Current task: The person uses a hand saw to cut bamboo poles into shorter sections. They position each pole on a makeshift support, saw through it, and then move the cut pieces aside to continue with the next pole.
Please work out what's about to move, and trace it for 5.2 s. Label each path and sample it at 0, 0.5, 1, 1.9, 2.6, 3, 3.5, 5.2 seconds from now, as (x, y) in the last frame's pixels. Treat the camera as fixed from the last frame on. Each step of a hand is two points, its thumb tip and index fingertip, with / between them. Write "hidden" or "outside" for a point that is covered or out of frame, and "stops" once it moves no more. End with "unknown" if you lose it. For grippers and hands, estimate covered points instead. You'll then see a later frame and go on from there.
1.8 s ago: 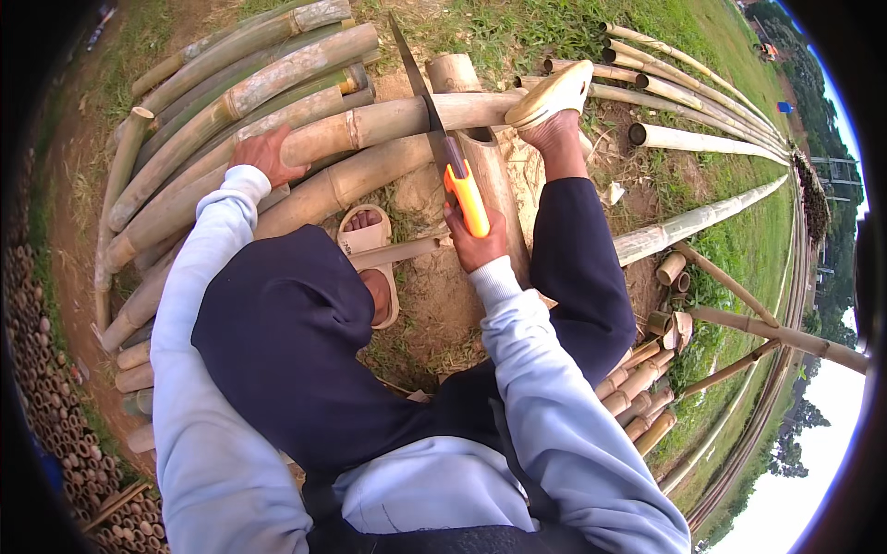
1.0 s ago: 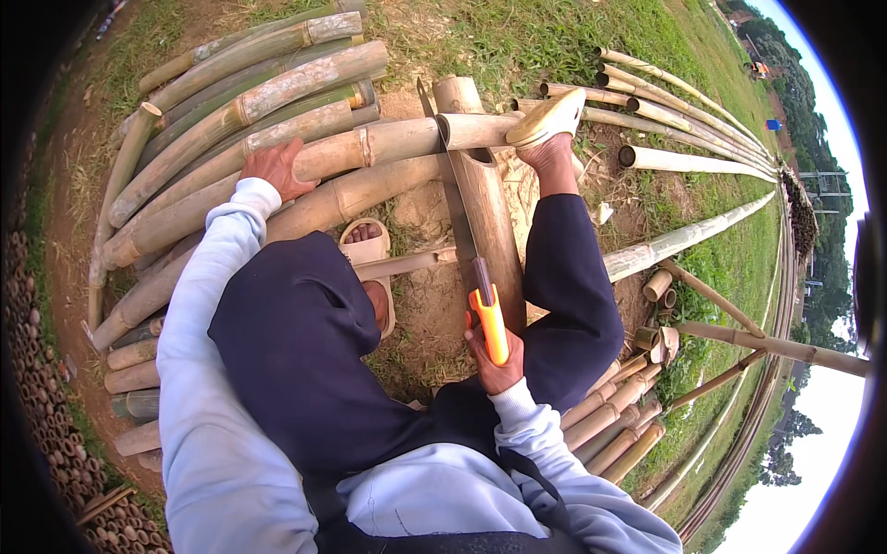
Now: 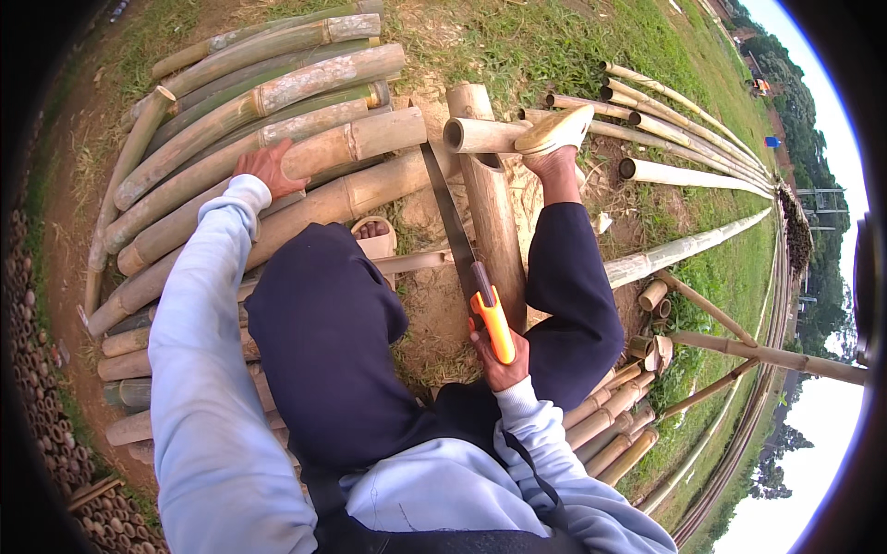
hand saw with orange handle: (463, 256) (575, 200) (644, 227) (684, 190) (696, 210) (697, 225) (650, 366) hidden
thick tan bamboo section: (263, 173) (129, 329) (142, 366) (147, 382) (147, 382) hidden hidden hidden
thin bamboo measuring slat: (409, 262) (409, 262) (409, 262) (350, 251) (423, 150) (573, 126) (610, 164) (525, 106)
left hand: (303, 180)/(286, 144) (218, 244)/(204, 202) (193, 326)/(177, 292) (353, 268)/(349, 256) (428, 154)/(398, 134) (525, 132)/(498, 73) (531, 144)/(524, 88) (482, 127)/(462, 95)
right hand: (473, 335)/(475, 324) (562, 328)/(559, 333) (626, 322)/(612, 330) (676, 270)/(665, 284) (675, 275)/(671, 283) (675, 270)/(669, 278) (613, 413)/(614, 412) (586, 215)/(589, 211)

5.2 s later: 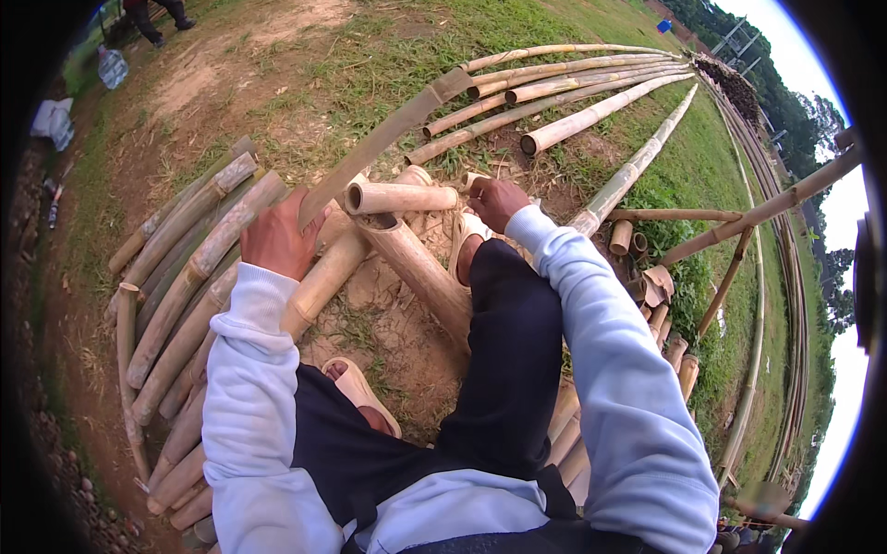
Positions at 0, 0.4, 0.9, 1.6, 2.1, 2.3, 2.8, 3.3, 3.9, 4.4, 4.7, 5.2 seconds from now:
short tan bamboo tube: (402, 198) (408, 189) (474, 152) (654, 463) (571, 473) (610, 404) stops
thin bamboo measuring slat: (333, 183) (294, 174) (308, 169) (353, 180) (348, 190) (330, 187) (207, 182) (189, 217) (294, 179) (296, 180) (302, 199) (312, 210)
left hand: (328, 212)/(306, 196) (289, 204)/(266, 187) (305, 202)/(281, 188) (348, 208)/(334, 193) (339, 220)/(322, 200) (316, 215)/(298, 193) (211, 227)/(180, 201) (203, 248)/(172, 224) (264, 223)/(240, 192) (286, 222)/(270, 198) (282, 235)/(261, 210) (307, 234)/(286, 210)
right hand: (485, 211)/(488, 205) (369, 200)/(354, 196) (493, 154)/(504, 135) (686, 432)/(695, 425) (595, 432)/(617, 422) (605, 391)/(638, 371) (340, 501)/(349, 481) (380, 507)/(388, 494) (540, 411)/(546, 415) (545, 443)/(548, 443) (640, 402)/(638, 396) (535, 389)/(529, 388)

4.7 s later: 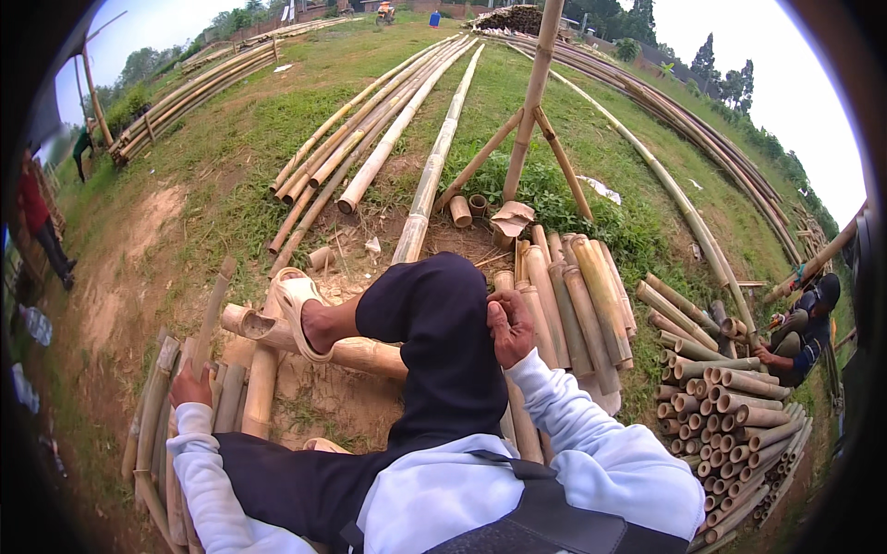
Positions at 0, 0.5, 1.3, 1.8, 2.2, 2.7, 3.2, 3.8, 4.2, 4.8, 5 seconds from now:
thin bamboo measuring slat: (204, 339) (209, 338) (240, 361) (232, 364) (245, 380) (274, 375) (286, 352) (287, 364) (285, 356) (274, 338) (268, 340)
long greenish bamboo pole: (337, 177) (337, 177) (337, 177) (337, 177) (337, 177) (337, 177) (337, 177) (323, 199) (332, 183) (352, 153) (340, 179)
left hand: (204, 367)/(186, 359) (214, 357)/(198, 350) (245, 378)/(232, 370) (243, 378)/(228, 374) (261, 387)/(246, 383) (299, 375)/(283, 370) (311, 341)/(293, 331) (314, 344)/(296, 330) (314, 346)/(295, 332) (285, 314)/(278, 313) (272, 259)/(269, 266)
right hand: (489, 306)/(488, 303) (454, 369)/(451, 373) (462, 418)/(465, 419) (462, 414)/(462, 411) (432, 299)/(429, 302) (337, 267)/(335, 265) (299, 265)/(304, 260) (282, 271)/(301, 271) (291, 261)/(308, 265) (309, 220)/(314, 224) (289, 274)/(296, 277)

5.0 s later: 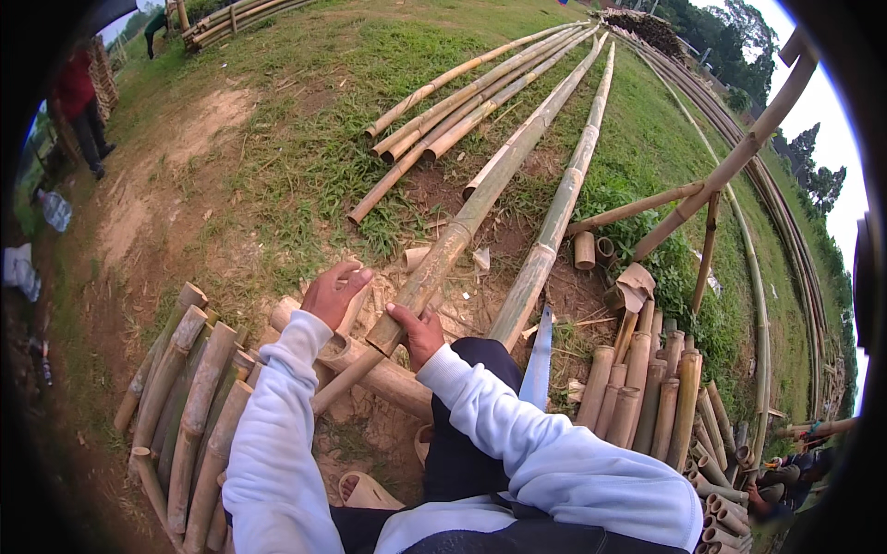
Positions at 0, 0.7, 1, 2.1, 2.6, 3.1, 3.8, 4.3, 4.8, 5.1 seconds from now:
thin bamboo measuring slat: (340, 385) (306, 410) (314, 401) (317, 406) (315, 413) (310, 418) (234, 445) (189, 465) (197, 447) (210, 427)
long greenish bamboo pole: (492, 187) (420, 211) (333, 230) (374, 223) (356, 244) (321, 286) (305, 300) stops
left hand: (370, 279)/(355, 272) (368, 309)/(356, 290) (237, 379)/(221, 350) (284, 359)/(260, 332) (285, 348)/(279, 335) (253, 412)/(237, 388) (263, 443)/(236, 416) (196, 481)/(177, 467) (211, 471)/(174, 443) (233, 440)/(193, 412)
right hand: (389, 306)/(393, 302) (371, 381)/(363, 367) (379, 379)/(377, 368) (372, 375)/(354, 343) (382, 376)/(345, 355) (387, 373)/(352, 361) (332, 382)/(302, 373) (220, 438)/(196, 434) (222, 430)/(203, 421) (225, 430)/(204, 420)

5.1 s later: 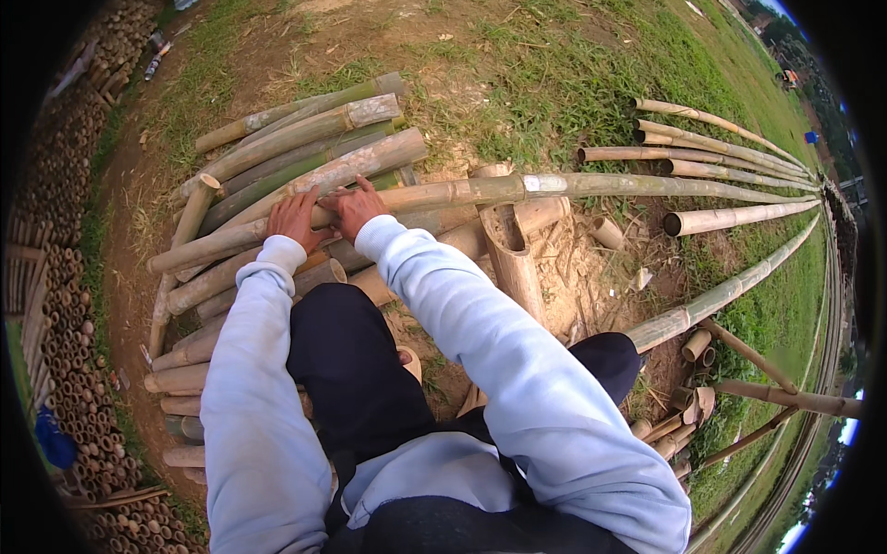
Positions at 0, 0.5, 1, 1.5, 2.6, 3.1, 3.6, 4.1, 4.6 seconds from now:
hand saw with orange handle: hidden (611, 409) (585, 411) (640, 437) (490, 272) (476, 204) (477, 192) (479, 193) (486, 209)
thin bamboo measuring slat: (326, 212) (360, 203) (408, 190) (404, 194) (353, 208) (344, 208) stops
left hand: (330, 239)/(312, 185) (371, 223)/(363, 163) (384, 208)/(383, 158) (388, 206)/(389, 177) (401, 210)/(400, 193) stops
right hand: (334, 225)/(320, 201) (649, 351)/(658, 340) (519, 441)/(530, 430) (590, 466)/(593, 469) (483, 363)/(489, 356) (475, 286)/(484, 303) (473, 277)/(480, 288) (475, 280)/(480, 290) (481, 298)/(484, 305)

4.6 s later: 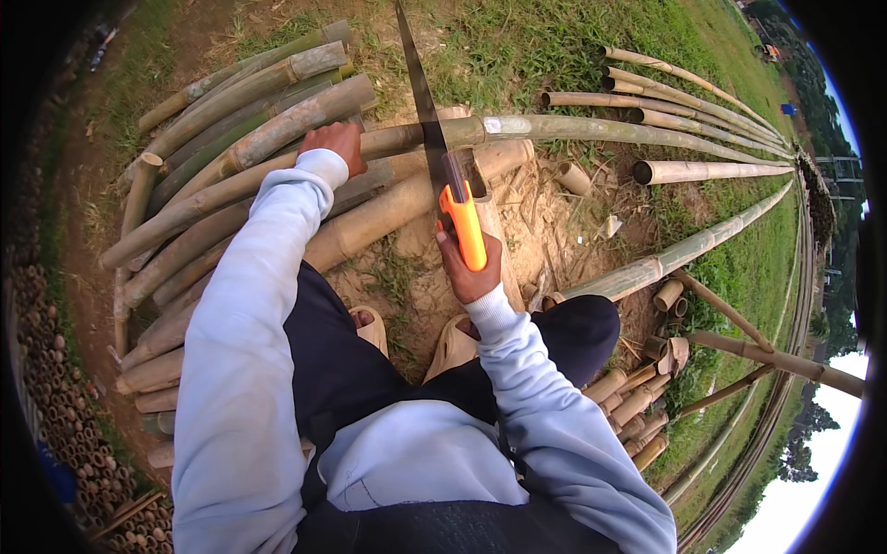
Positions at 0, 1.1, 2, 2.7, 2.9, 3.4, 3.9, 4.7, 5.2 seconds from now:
hand saw with orange handle: (438, 152) (439, 154) (460, 288) (436, 174) (434, 176) (438, 166) (438, 171) (445, 219) (434, 178)
thin bamboo measuring slat: (284, 166) (288, 160) (282, 171) (391, 164) stops
left hand: (350, 164)/(348, 146) (354, 162)/(348, 144) (348, 166)/(342, 146) (362, 161)/(345, 119) (352, 162)/(342, 133) (356, 160)/(341, 139) (353, 159)/(342, 137) (351, 160)/(336, 136) (350, 153)/(340, 128)
right hand: (439, 250)/(443, 257) (442, 249)/(448, 262) (461, 365)/(466, 368) (438, 254)/(444, 261) (433, 265)/(440, 274) (441, 255)/(447, 262) (443, 261)/(449, 265) (451, 314)/(458, 319) (441, 273)/(449, 282)

